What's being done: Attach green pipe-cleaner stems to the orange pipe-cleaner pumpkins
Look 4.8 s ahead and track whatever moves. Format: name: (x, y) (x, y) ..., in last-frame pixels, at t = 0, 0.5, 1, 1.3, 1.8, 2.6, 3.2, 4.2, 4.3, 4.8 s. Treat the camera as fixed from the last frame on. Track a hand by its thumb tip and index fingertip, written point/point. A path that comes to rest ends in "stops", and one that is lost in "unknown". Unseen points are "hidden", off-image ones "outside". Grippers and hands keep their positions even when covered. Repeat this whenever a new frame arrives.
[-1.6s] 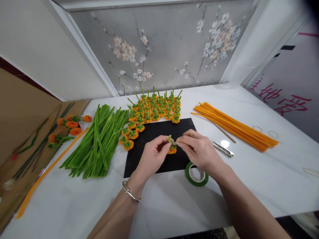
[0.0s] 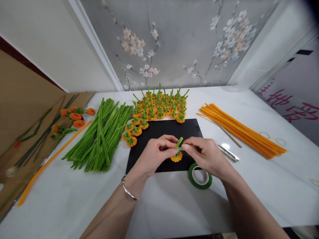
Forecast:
orange pipe-cleaner pumpkin with green stem: (177, 154) (178, 159) (176, 152) (176, 155) (178, 155) (180, 159) (180, 160) (174, 159) (173, 161) (166, 166)
left hand: (180, 151)/(181, 150) (186, 155)/(177, 157) (178, 145)/(177, 153) (181, 150)/(178, 153) (187, 157)/(176, 159) (185, 154)/(183, 159) (186, 155)/(182, 159) (181, 154)/(171, 157) (181, 155)/(170, 157) (174, 157)/(173, 161)
right hand: (183, 146)/(184, 153) (183, 150)/(188, 160) (182, 151)/(184, 157) (183, 152)/(185, 157) (180, 153)/(183, 157) (183, 147)/(189, 155) (183, 149)/(192, 160) (185, 152)/(188, 160) (184, 152)/(188, 161) (180, 158)/(182, 165)

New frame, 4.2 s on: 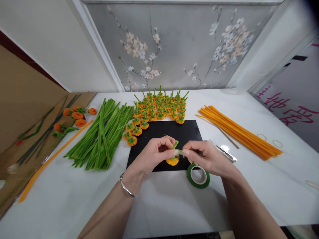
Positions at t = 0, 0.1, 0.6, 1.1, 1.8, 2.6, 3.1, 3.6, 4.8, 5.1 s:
orange pipe-cleaner pumpkin with green stem: (173, 158) (172, 159) (166, 164) (167, 160) (171, 158) (171, 165) (165, 165) (162, 161) (154, 153) (149, 148)
left hand: (180, 153)/(171, 156) (180, 154)/(169, 156) (173, 156)/(172, 160) (174, 151)/(173, 156) (176, 152)/(174, 158) (178, 159)/(169, 161) (173, 155)/(167, 158) (169, 154)/(165, 158) (164, 143)/(155, 144) (159, 142)/(148, 145)
right hand: (184, 152)/(186, 159) (183, 152)/(186, 160) (179, 157)/(181, 164) (179, 155)/(179, 162) (177, 146)/(183, 156) (177, 153)/(176, 160) (174, 154)/(177, 162) (176, 153)/(177, 160) (183, 151)/(180, 150) (184, 142)/(178, 143)

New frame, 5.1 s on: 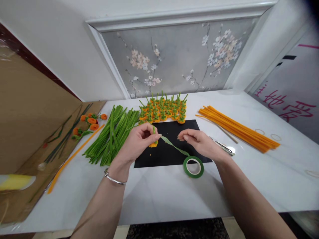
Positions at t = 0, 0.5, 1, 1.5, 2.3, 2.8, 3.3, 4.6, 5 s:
orange pipe-cleaner pumpkin with green stem: (154, 141) (145, 140) (142, 147) (155, 144) (163, 157) (165, 157) (165, 160) stops
roll of green floral tape: (193, 167) (191, 167) (196, 161) (201, 156) stops
left hand: (161, 136)/(152, 139) (152, 140)/(147, 142) (145, 149)/(143, 150) (158, 149)/(157, 153) (170, 149)/(161, 154) (169, 144)/(165, 153) (171, 144)/(166, 156) (170, 151)/(168, 142) (171, 152)/(170, 144)
right hand: (184, 137)/(179, 139) (182, 163)/(173, 149) (196, 155)/(184, 152) (187, 145)/(181, 142) (167, 156)/(167, 150) (169, 150)/(170, 156) (167, 151)/(167, 147) (173, 148)/(170, 143) (173, 149)/(170, 144)

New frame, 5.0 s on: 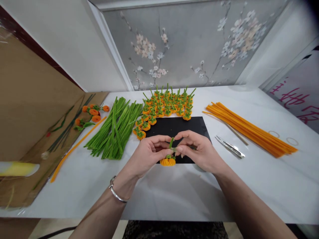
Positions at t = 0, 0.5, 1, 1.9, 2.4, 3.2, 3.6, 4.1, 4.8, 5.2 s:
orange pipe-cleaner pumpkin with green stem: (168, 159) (167, 159) (170, 162) (169, 172) (168, 169) (165, 168) (165, 164) (163, 165) (162, 171) (162, 170)
left hand: (175, 151)/(174, 142) (174, 150)/(171, 142) (176, 158)/(174, 143) (178, 167)/(178, 163) (177, 165)/(175, 167) (177, 163)/(177, 160) (174, 154)/(179, 155) (172, 155)/(173, 160) (173, 164)/(170, 165) (174, 163)/(169, 164)
right hand: (177, 148)/(174, 141) (178, 148)/(176, 141) (176, 152)/(174, 144) (175, 158)/(171, 162) (178, 154)/(170, 152) (181, 152)/(173, 159) (178, 151)/(171, 146) (177, 151)/(175, 153) (174, 154)/(176, 162) (173, 152)/(173, 159)

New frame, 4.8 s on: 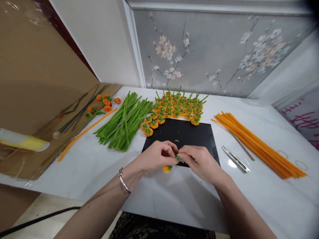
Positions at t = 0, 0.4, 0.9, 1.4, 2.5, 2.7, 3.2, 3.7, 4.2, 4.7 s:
orange pipe-cleaner pumpkin with green stem: (167, 168) (167, 168) (165, 162) (158, 157) (167, 164) (167, 159) (168, 161) (169, 163) (168, 162) (167, 165)
left hand: (179, 163)/(176, 164) (181, 163)/(175, 162) (179, 156)/(171, 156) (170, 150)/(166, 152) (178, 161)/(174, 155) (177, 154)/(175, 154) (179, 151)/(172, 155) (180, 159)/(179, 158) (178, 156)/(177, 155) (178, 157)/(174, 159)
right hand: (180, 154)/(182, 162) (180, 152)/(179, 158) (178, 159)/(176, 157) (181, 151)/(178, 159) (178, 152)/(180, 162) (178, 152)/(179, 163) (177, 149)/(178, 156) (177, 150)/(178, 158) (179, 153)/(184, 164) (178, 152)/(183, 162)

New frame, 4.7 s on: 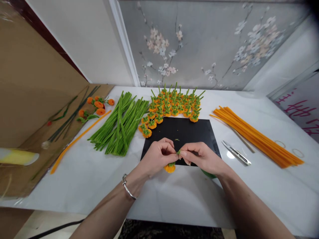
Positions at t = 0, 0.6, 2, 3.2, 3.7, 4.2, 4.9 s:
orange pipe-cleaner pumpkin with green stem: (170, 167) (170, 169) (174, 167) (176, 164) (171, 168) (174, 166) (174, 170)
left hand: (180, 158)/(176, 160) (183, 161)/(179, 165) (184, 154)/(185, 161) (186, 155)/(186, 159) (183, 158)/(181, 162) (185, 159)/(185, 161) (183, 159)/(178, 160)
right hand: (181, 153)/(186, 163) (182, 154)/(186, 163) (183, 150)/(185, 158) (187, 149)/(186, 157) (185, 152)/(186, 161) stops

